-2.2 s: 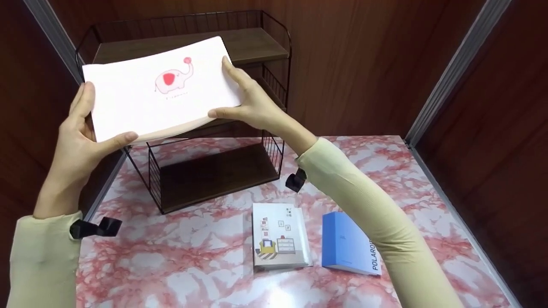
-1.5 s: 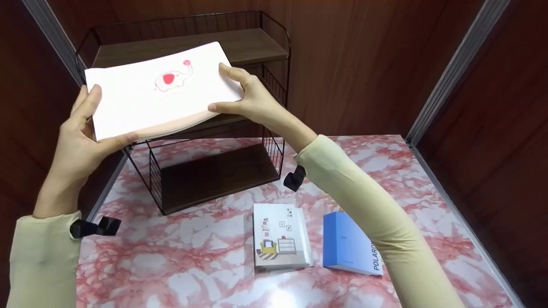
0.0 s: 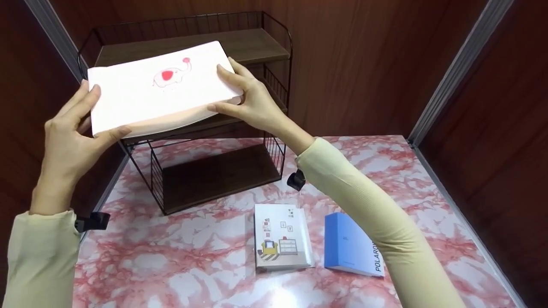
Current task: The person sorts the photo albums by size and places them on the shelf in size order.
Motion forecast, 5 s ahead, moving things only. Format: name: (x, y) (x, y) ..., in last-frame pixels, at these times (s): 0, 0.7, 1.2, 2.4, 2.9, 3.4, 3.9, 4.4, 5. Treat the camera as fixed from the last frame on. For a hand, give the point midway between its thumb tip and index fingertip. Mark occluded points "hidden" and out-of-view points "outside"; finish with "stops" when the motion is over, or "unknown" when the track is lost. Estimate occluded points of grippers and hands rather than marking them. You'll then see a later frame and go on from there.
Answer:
left hand: (119, 106) (118, 99) (118, 99) (120, 93) (120, 91) (119, 89) stops

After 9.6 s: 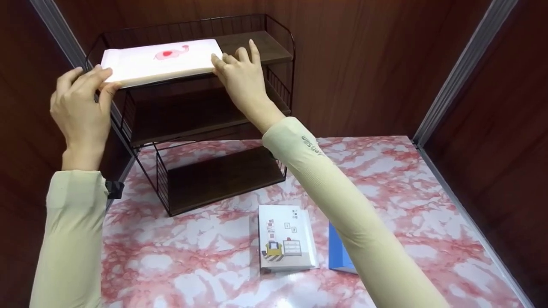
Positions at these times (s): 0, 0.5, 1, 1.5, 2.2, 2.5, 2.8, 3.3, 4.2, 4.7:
left hand: (122, 74) (120, 72) (113, 67) (114, 73) (132, 90) (135, 94) (138, 97) unknown
right hand: (216, 61) (218, 59) (222, 66) (230, 73) (234, 88) (234, 94) (237, 96) (246, 100) unknown

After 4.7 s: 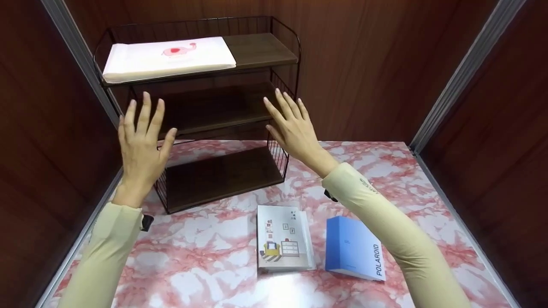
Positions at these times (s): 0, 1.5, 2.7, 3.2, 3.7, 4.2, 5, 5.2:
left hand: (173, 113) (197, 131) unknown
right hand: (270, 110) (284, 122) (288, 130) (291, 133) (295, 137) (296, 141) (298, 145) (298, 147)

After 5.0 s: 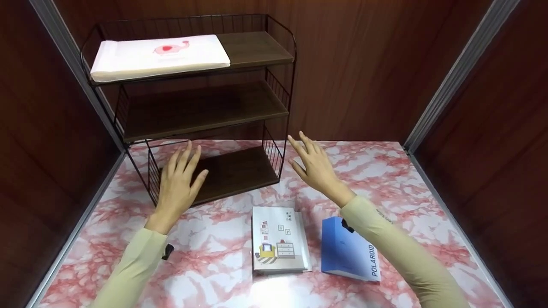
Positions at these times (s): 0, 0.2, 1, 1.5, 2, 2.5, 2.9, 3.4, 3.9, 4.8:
left hand: (209, 156) (208, 158) (214, 166) (216, 170) (219, 173) (221, 177) (225, 179) (229, 181) (232, 186) (235, 192)
right hand: (293, 146) (294, 148) (294, 151) (295, 155) (295, 158) (296, 160) (298, 162) (300, 163) (300, 168) (298, 176)

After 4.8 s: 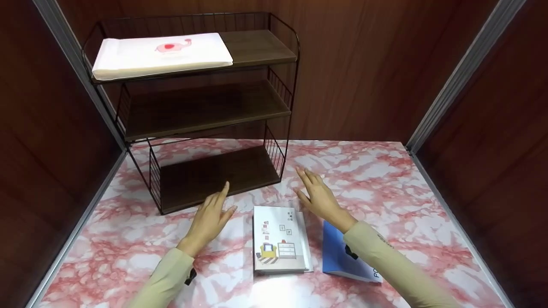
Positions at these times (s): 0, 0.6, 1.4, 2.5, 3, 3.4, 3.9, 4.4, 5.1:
left hand: (236, 192) (240, 195) (246, 203) (255, 212) (257, 215) (259, 216) stops
right hand: (300, 175) (300, 180) (301, 188) (301, 197) (301, 201) (302, 202) stops

